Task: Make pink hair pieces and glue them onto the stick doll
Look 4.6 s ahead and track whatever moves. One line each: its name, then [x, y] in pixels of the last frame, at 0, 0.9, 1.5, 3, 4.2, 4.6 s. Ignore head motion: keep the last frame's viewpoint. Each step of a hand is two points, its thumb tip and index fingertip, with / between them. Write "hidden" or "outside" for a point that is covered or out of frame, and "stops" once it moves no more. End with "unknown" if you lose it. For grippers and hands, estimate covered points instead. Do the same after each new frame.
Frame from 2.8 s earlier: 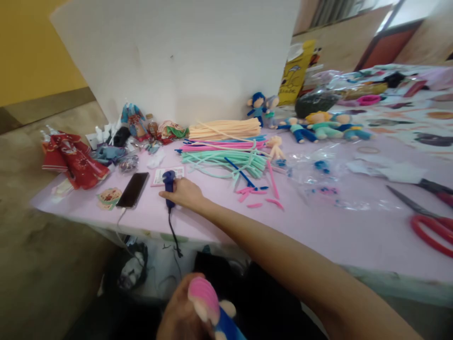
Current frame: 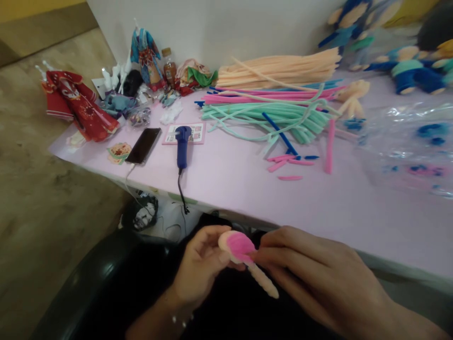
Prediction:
pink-haired doll in blue clothes: [246, 257] [246, 255] [252, 253] [261, 255] [257, 246] [258, 248]
curved pink pipe cleaner piece: [244, 256] [241, 253] [245, 252] [242, 246] [243, 256] [244, 259]
left hand: [234, 252]/[228, 230] [240, 255]/[227, 233] [239, 252]/[228, 233] [237, 241]/[229, 227] [236, 258]/[223, 231] [237, 264]/[225, 234]
right hand: [268, 252]/[252, 259] [265, 251]/[254, 262] [263, 249]/[260, 264] [280, 241]/[278, 253] [265, 252]/[261, 267] [264, 255]/[263, 274]

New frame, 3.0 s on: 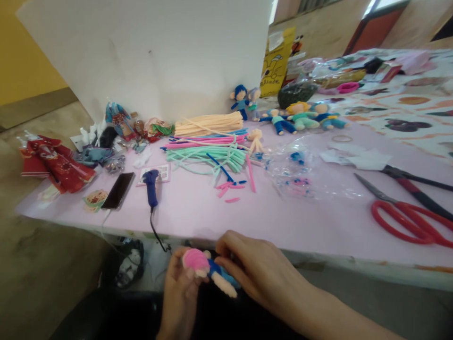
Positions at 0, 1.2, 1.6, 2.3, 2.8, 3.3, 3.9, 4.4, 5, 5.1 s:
pink-haired doll in blue clothes: [213, 269] [205, 260] [206, 262] [223, 299] [229, 311] [229, 311] [225, 311] [225, 305] [211, 273] [211, 273]
curved pink pipe cleaner piece: [197, 264] [195, 272] [197, 275] hidden hidden hidden hidden hidden hidden hidden
left hand: [193, 261]/[190, 251] [190, 275]/[183, 256] [191, 281]/[185, 258] [197, 268]/[203, 262] [204, 275]/[211, 270] [208, 275]/[211, 270] [201, 266]/[209, 267] [200, 266]/[207, 264] [206, 284]/[196, 260] [208, 283]/[196, 260]
right hand: [222, 252]/[221, 263] [210, 264]/[210, 279] [210, 267]/[213, 285] [216, 258]/[212, 274] [223, 274]/[221, 294] [228, 273]/[220, 294] [219, 267]/[215, 277] [214, 271]/[213, 282] [214, 266]/[212, 281] [214, 266]/[213, 282]

